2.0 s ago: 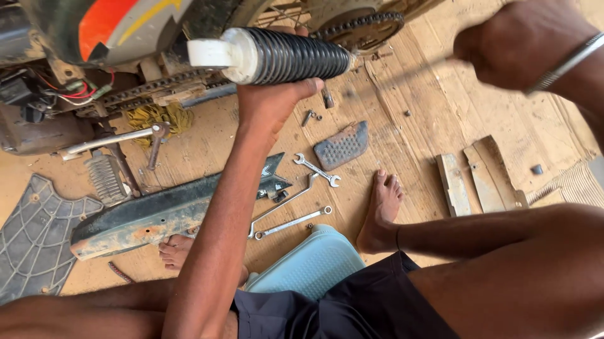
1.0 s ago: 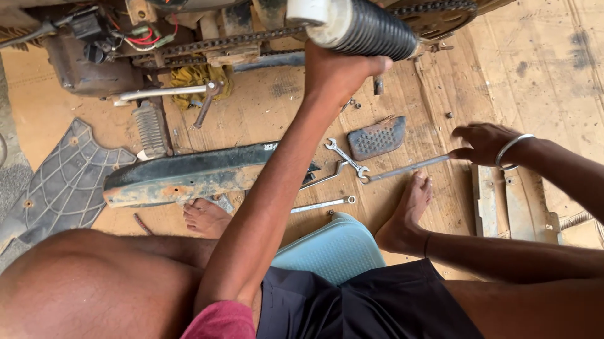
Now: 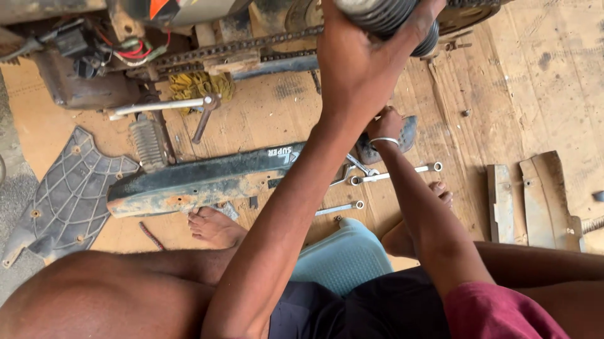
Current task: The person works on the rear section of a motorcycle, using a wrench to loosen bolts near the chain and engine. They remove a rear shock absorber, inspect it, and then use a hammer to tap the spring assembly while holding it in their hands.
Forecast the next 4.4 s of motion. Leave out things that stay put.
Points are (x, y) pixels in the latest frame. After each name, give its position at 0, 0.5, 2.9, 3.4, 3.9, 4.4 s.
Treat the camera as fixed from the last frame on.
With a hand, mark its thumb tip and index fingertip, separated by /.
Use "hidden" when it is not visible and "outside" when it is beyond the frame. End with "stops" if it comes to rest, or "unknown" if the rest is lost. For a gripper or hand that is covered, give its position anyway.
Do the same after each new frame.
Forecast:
shock absorber with black coil spring: (389, 17) outside (413, 21) (407, 16) (408, 15) (419, 19)
dark green XL Super chain guard: (208, 182) (208, 182) (208, 182) (194, 159) (193, 149) (207, 139)
perforated grey footrest pad: (389, 139) (394, 132) (416, 142) stops
left hand: (430, 17)/outside (466, 10)/outside (426, 1)/outside outside/(396, 7) outside/(393, 7) (410, 4)/(401, 16)
right hand: (372, 113)/(375, 108) (371, 107)/(372, 107) (302, 112)/(308, 97) (297, 141)/(301, 133) (291, 121)/(299, 94) (280, 121)/(288, 93)

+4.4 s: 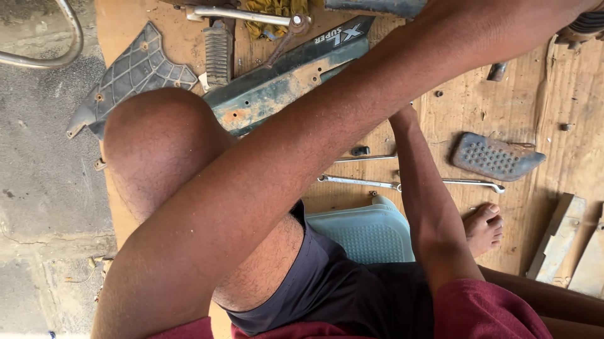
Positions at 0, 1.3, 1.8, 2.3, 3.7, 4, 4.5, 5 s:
dark green XL Super chain guard: (264, 91) (273, 93) (262, 94) (268, 95) (261, 109) (269, 104) (291, 97) (284, 84)
left hand: outside/(560, 9) outside unknown
right hand: (345, 90)/(364, 59) (364, 66)/(372, 48) (370, 66)/(372, 58) (375, 70)/(372, 60) (345, 98)/(355, 60) (348, 99)/(368, 66) (345, 89)/(362, 75) (351, 92)/(365, 83)

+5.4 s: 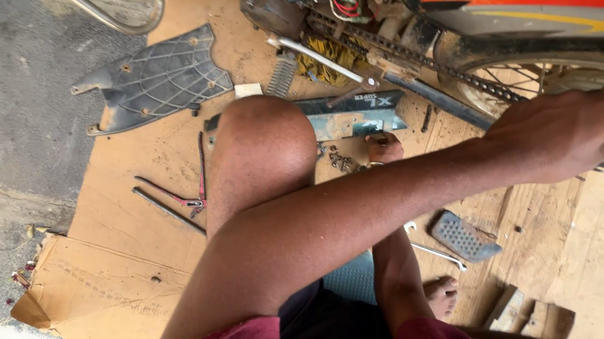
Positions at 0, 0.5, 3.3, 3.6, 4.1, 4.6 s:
small hex nut: (463, 175) (463, 175) (463, 175) (463, 175) (469, 180) (475, 184)
left hand: outside outside (469, 114)/(441, 102) (520, 135)/(503, 116) (513, 144)/(479, 127) (516, 150)/(480, 130)
right hand: (368, 136)/(377, 135) (330, 155)/(335, 153) (534, 163)/(520, 164) (438, 172)/(446, 164) (430, 166)/(433, 160) (460, 172)/(452, 167)

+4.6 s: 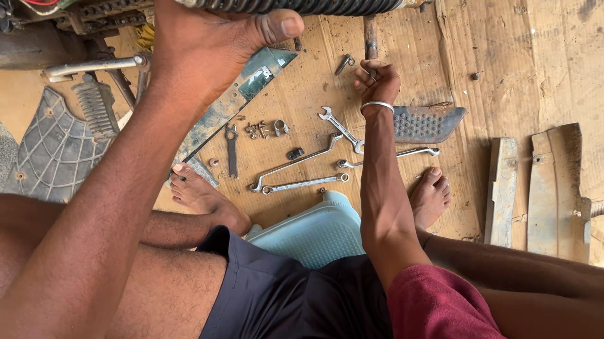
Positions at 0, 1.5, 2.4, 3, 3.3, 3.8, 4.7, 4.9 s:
shock absorber with black coil spring: (293, 5) outside outside outside outside outside outside outside
steel bolt: (343, 64) (343, 64) (356, 56) (329, 67) (335, 73) (344, 63) stops
small hex nut: (373, 73) (392, 67) hidden hidden hidden hidden hidden (395, 48)
left hand: (300, 26)/(249, 31) (302, 7)/outside (308, 7)/outside (313, 7)/outside (306, 12)/outside (302, 2)/outside outside outside
right hand: (382, 63)/(372, 63) (405, 53)/(384, 49) (346, 61)/(356, 65) (329, 78)/(333, 81) (345, 78)/(343, 76) (379, 71)/(376, 66) (385, 55)/(380, 54) (407, 44)/(393, 32)

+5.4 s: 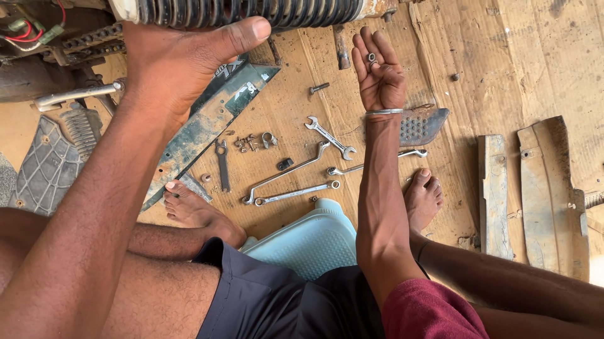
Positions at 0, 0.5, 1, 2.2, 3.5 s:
shock absorber with black coil spring: (231, 11) (231, 11) (233, 11) (223, 13) (248, 45)
small hex nut: (371, 57) (378, 45) (369, 58) hidden (373, 69)
small metal washer: (375, 65) (379, 51) (373, 47) (385, 24) hidden
left hand: (256, 32)/outside (259, 32)/(229, 4) (259, 33)/outside (258, 41)/(234, 17) (254, 78)/(248, 76)
right hand: (376, 65)/(377, 32) (381, 59)/(383, 32) (377, 55)/(370, 36) (390, 32)/(393, 30) (395, 28)/(389, 37)

